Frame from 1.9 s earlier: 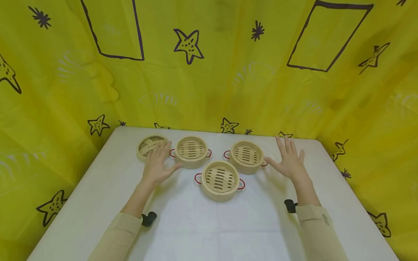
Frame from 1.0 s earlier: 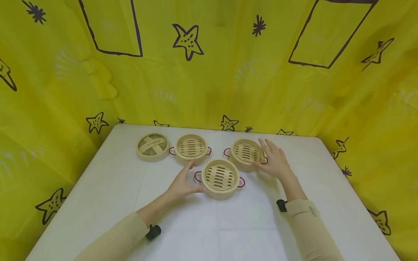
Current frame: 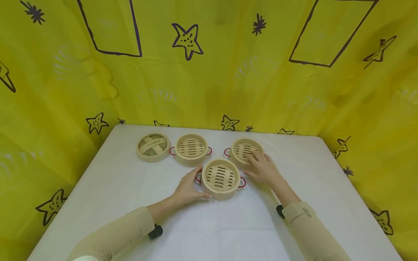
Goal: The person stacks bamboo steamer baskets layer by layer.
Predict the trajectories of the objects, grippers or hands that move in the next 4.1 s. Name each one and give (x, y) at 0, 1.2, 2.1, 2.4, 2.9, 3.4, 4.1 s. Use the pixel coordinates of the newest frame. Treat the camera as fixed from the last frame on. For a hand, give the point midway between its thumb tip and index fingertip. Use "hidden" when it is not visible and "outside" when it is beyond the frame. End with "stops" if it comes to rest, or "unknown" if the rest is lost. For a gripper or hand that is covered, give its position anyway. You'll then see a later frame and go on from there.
bamboo steamer basket with red handles: (247, 154) (247, 153) (245, 146) (237, 150) (226, 159) (223, 166) (223, 168)
right hand: (247, 163) (247, 166) (246, 159) (238, 165) (226, 176) (221, 184) (221, 186)

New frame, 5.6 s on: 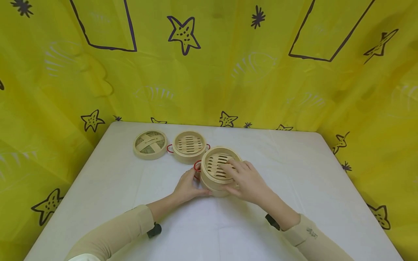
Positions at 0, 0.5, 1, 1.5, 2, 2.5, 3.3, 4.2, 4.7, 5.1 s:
left hand: (211, 179) (211, 179) (211, 180) (211, 179) (211, 179) (212, 178) (191, 160) (199, 155) stops
right hand: (225, 177) (242, 172) (246, 177) (240, 184) (235, 185) stops

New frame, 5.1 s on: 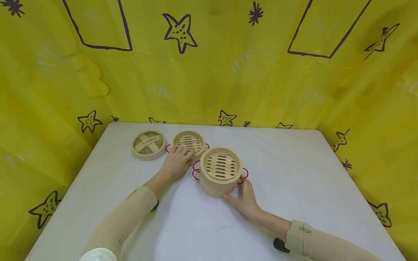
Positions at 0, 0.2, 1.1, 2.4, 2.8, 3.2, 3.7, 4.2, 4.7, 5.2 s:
bamboo steamer basket with red handles: (188, 146) (188, 146) (188, 144) (198, 133) (210, 138) (219, 146) (224, 155) (223, 157) stops
left hand: (196, 157) (196, 157) (195, 155) (205, 147) (217, 152) (227, 161) (233, 170) (233, 173) stops

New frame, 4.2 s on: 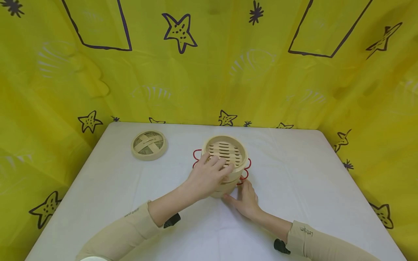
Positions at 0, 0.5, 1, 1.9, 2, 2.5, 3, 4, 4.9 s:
left hand: (233, 174) (232, 176) (232, 175) (225, 163) (221, 158) (192, 133) (163, 132) (153, 137) (153, 139)

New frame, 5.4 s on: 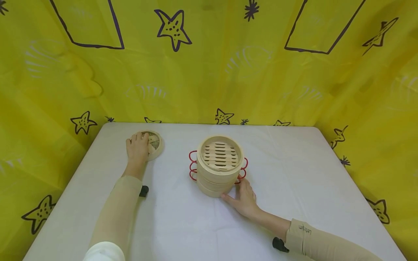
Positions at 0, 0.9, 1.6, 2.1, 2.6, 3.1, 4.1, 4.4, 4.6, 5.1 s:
woven bamboo steamer lid: (146, 144) (157, 133) (177, 122) (192, 120) (206, 127) (218, 139) (222, 149) stops
left hand: (149, 140) (162, 126) (181, 117) (194, 113) (209, 120) (223, 132) (230, 142) stops

